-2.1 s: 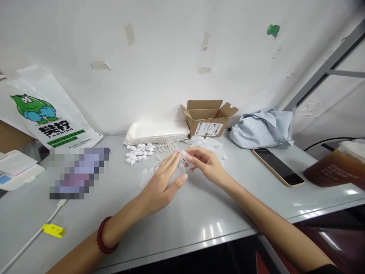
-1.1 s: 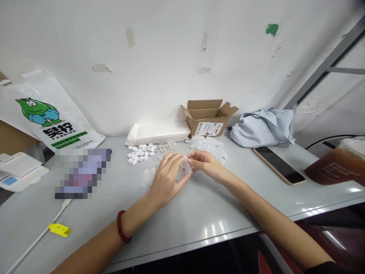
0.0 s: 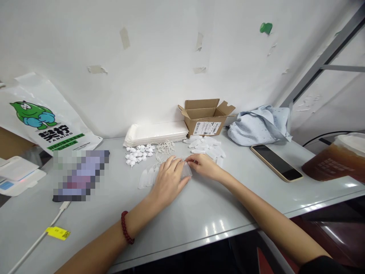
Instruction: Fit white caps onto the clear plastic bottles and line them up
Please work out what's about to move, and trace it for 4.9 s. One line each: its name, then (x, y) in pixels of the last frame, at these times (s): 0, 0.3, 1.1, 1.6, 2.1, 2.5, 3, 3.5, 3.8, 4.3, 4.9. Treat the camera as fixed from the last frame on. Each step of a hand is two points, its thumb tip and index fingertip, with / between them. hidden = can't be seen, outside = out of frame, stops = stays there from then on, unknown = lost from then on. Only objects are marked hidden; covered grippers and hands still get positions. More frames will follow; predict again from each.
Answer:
clear plastic bottle: hidden hidden hidden hidden (195, 151) (187, 155) (180, 159) (181, 158) (182, 157) stops
left hand: (188, 176)/(186, 163) (189, 177)/(186, 164) (150, 162)/(162, 158) (151, 162)/(163, 162) (152, 163)/(165, 157) (152, 157)/(162, 143) (165, 167)/(180, 153) (168, 168)/(181, 153) (171, 170)/(184, 155) (175, 171)/(184, 156) (177, 170)/(185, 160)
right hand: (190, 162)/(183, 164) (190, 162)/(184, 165) (203, 155)/(196, 149) (202, 155)/(196, 149) (200, 155)/(195, 150) (190, 161)/(185, 153) (185, 166)/(181, 159) (185, 165)/(181, 157) (185, 164)/(180, 153) (185, 164)/(181, 153) (184, 163)/(185, 155)

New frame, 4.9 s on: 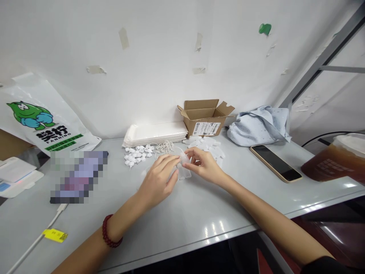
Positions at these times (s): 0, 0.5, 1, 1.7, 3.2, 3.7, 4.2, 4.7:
clear plastic bottle: (184, 158) (178, 168) (180, 168) (191, 156) (192, 169) stops
left hand: (176, 171)/(184, 161) (177, 166)/(179, 172) (178, 166)/(182, 170) (189, 161)/(192, 151) unknown
right hand: (183, 164)/(184, 156) (178, 174)/(180, 168) (179, 172)/(176, 161) (186, 155)/(189, 150) (199, 150)/(195, 154) (199, 150)/(195, 153) (200, 147)/(195, 146) (200, 150)/(192, 150)

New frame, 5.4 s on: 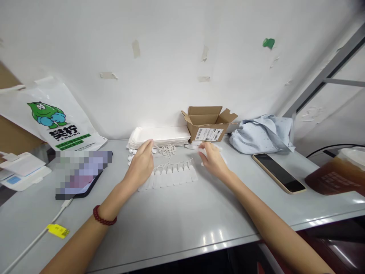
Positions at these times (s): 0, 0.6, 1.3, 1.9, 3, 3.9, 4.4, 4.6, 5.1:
clear plastic bottle: (200, 150) (178, 166) (209, 255) hidden (191, 164) (200, 174) (199, 173) (199, 176) (199, 176)
left hand: (150, 153)/(157, 141) (174, 165)/(178, 165) (208, 268)/(208, 240) (160, 155)/(160, 144) (189, 176)/(193, 163) (201, 180)/(201, 169) (201, 181)/(200, 168) (169, 160)/(172, 157) (152, 155)/(163, 151)
right hand: (200, 152)/(197, 149) (183, 173)/(179, 164) (197, 155)/(192, 143) (194, 157)/(188, 148) (189, 168)/(193, 164) (201, 168)/(205, 174) (202, 168)/(203, 173) (203, 159)/(200, 163) (175, 152)/(169, 150)

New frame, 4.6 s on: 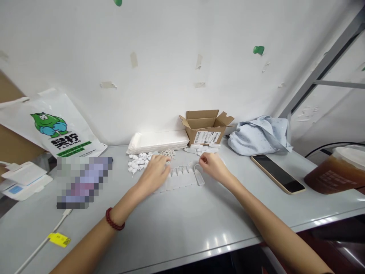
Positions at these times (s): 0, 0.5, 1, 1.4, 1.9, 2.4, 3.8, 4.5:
clear plastic bottle: hidden hidden hidden (170, 155) (186, 157) (189, 154) (183, 159) (183, 166)
left hand: (169, 164)/(172, 161) (152, 159)/(163, 155) (153, 159)/(160, 157) (170, 160)/(168, 156) (160, 161)/(167, 159) (161, 160)/(166, 159) (176, 171)/(182, 158) (182, 180)/(186, 164)
right hand: (202, 162)/(200, 166) (175, 156)/(169, 154) (184, 152)/(181, 155) (182, 161)/(179, 158) (181, 159)/(183, 164) (184, 157)/(186, 162) (179, 167)/(179, 154) (181, 169)/(177, 167)

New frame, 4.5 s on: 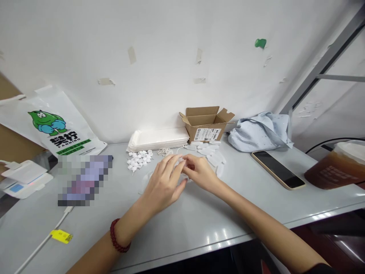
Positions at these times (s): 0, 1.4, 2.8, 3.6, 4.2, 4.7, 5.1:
clear plastic bottle: (184, 163) (205, 174) stops
clear plastic bottle: hidden hidden (211, 163) (189, 158) stops
left hand: (182, 177)/(187, 161) (173, 164)/(174, 153) (162, 163)/(170, 158) (161, 157)/(164, 145) (164, 155)/(168, 144) (169, 158)/(172, 155) (172, 161)/(174, 159)
right hand: (181, 166)/(177, 164) (205, 173)/(201, 168) (216, 167)/(214, 163) (190, 161)/(190, 158) (188, 162)/(188, 158) (187, 161)/(185, 157) (187, 161)/(185, 157)

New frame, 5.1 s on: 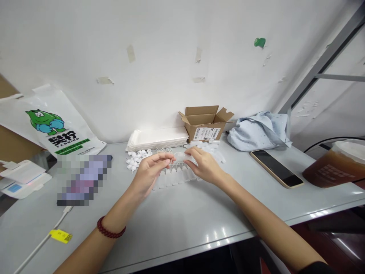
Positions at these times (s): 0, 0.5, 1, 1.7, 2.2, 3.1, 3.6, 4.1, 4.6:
clear plastic bottle: (185, 156) (179, 161) (176, 164) (176, 171) (139, 221) stops
left hand: (171, 160)/(173, 158) (177, 160)/(176, 158) (180, 165)/(177, 165) (179, 178)/(183, 162) (137, 232)/(145, 212) (156, 171)/(158, 170) (156, 158)/(162, 157) (153, 157)/(160, 151) (154, 160)/(160, 161)
right hand: (186, 160)/(185, 156) (182, 165)/(177, 160) (180, 169)/(173, 161) (177, 166)/(171, 167) (178, 171)/(173, 177) (197, 147)/(192, 149) (207, 148)/(202, 148) (204, 152)/(199, 150) (208, 154)/(208, 154)

